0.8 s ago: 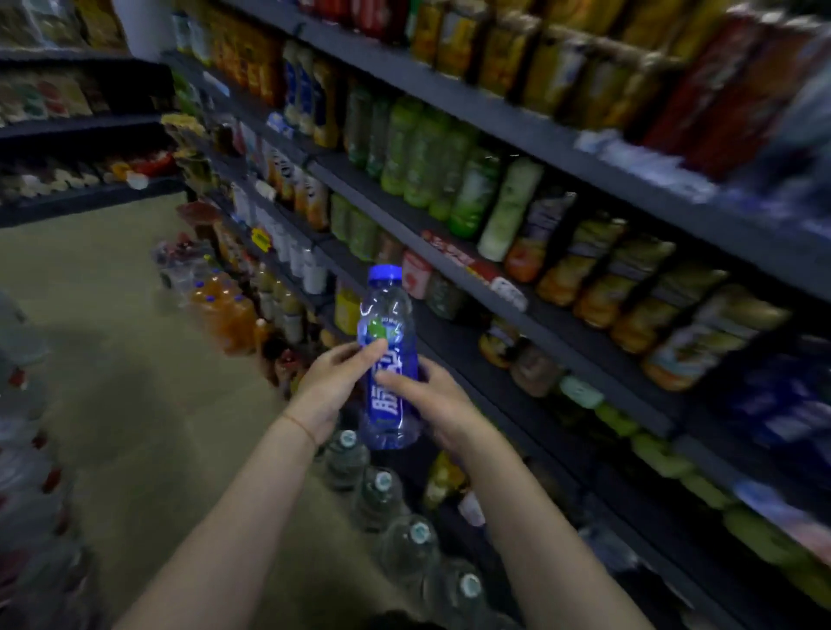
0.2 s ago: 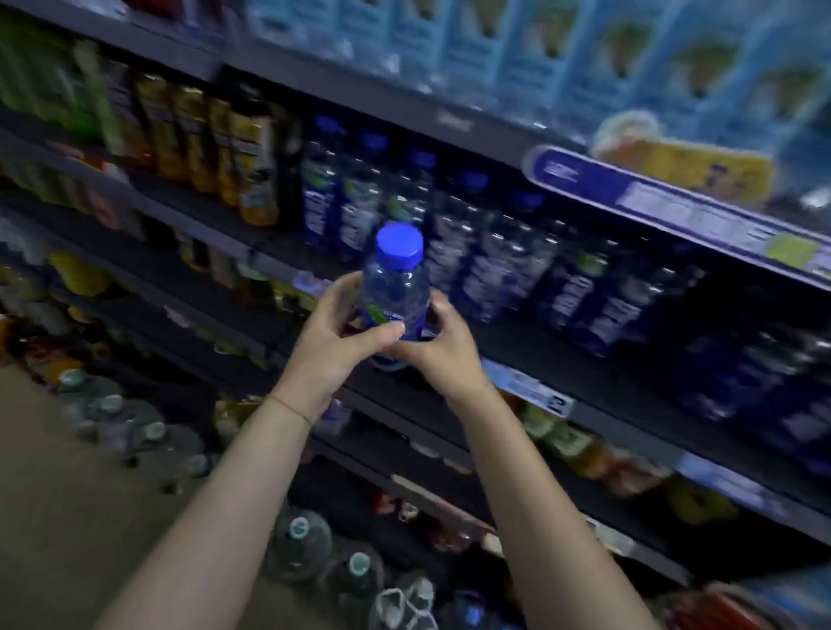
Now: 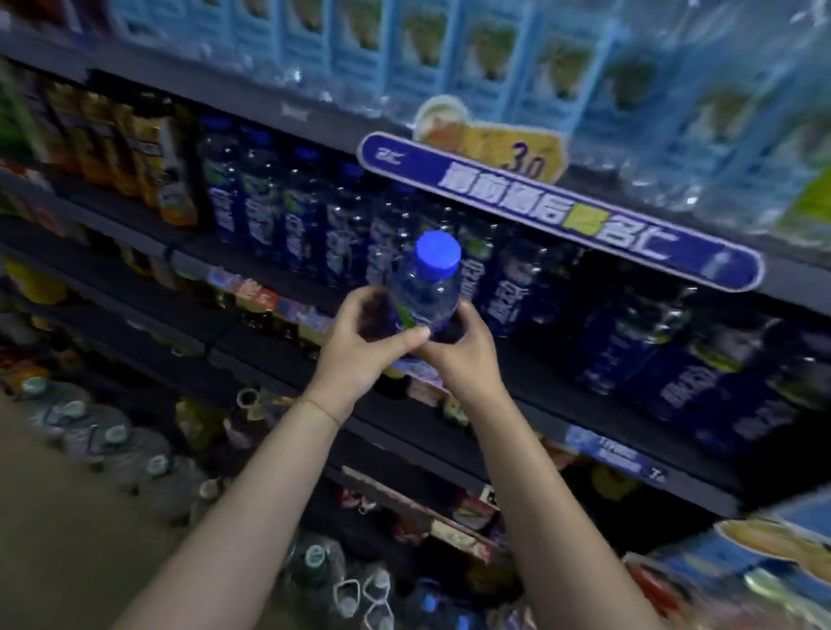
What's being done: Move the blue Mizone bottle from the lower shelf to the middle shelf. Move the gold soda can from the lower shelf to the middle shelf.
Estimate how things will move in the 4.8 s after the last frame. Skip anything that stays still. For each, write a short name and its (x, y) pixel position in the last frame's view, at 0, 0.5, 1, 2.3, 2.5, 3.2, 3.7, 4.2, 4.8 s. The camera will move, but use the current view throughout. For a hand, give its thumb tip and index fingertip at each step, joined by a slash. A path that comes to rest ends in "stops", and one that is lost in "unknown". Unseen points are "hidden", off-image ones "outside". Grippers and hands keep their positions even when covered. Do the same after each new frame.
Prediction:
blue Mizone bottle: (423, 296) (447, 267) (435, 255) hidden hidden hidden hidden hidden hidden
left hand: (426, 336)/(397, 298) (455, 303)/(421, 280) (389, 302)/(393, 281) outside outside outside outside outside outside
right hand: (404, 338)/(424, 303) (436, 304)/(461, 285) (408, 293)/(413, 296) outside outside outside outside outside outside

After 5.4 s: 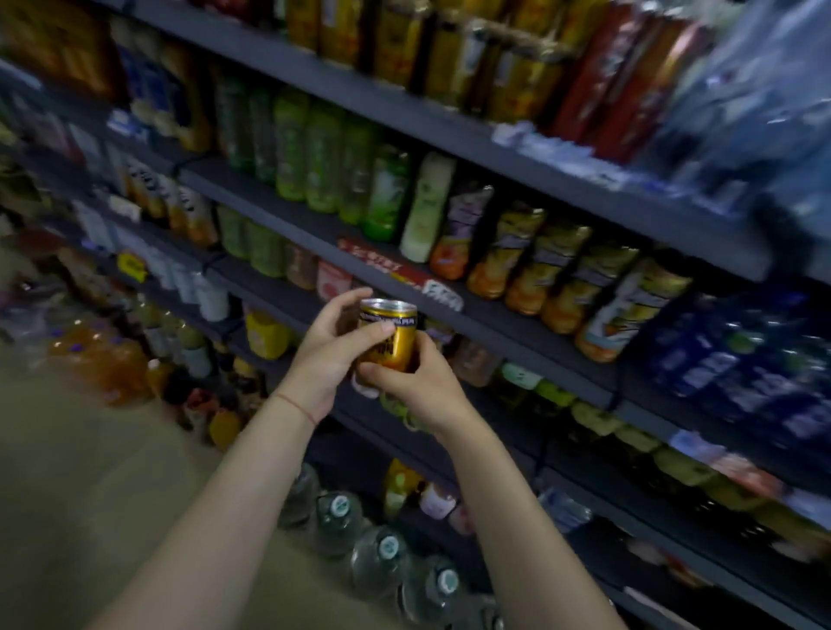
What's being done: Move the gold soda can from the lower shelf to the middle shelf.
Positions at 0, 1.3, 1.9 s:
gold soda can: (387, 336) (437, 100) outside
left hand: (389, 329)/(377, 296) (417, 118)/(411, 64) (449, 41)/(445, 10)
right hand: (360, 369)/(383, 338) (386, 142)/(455, 86) outside

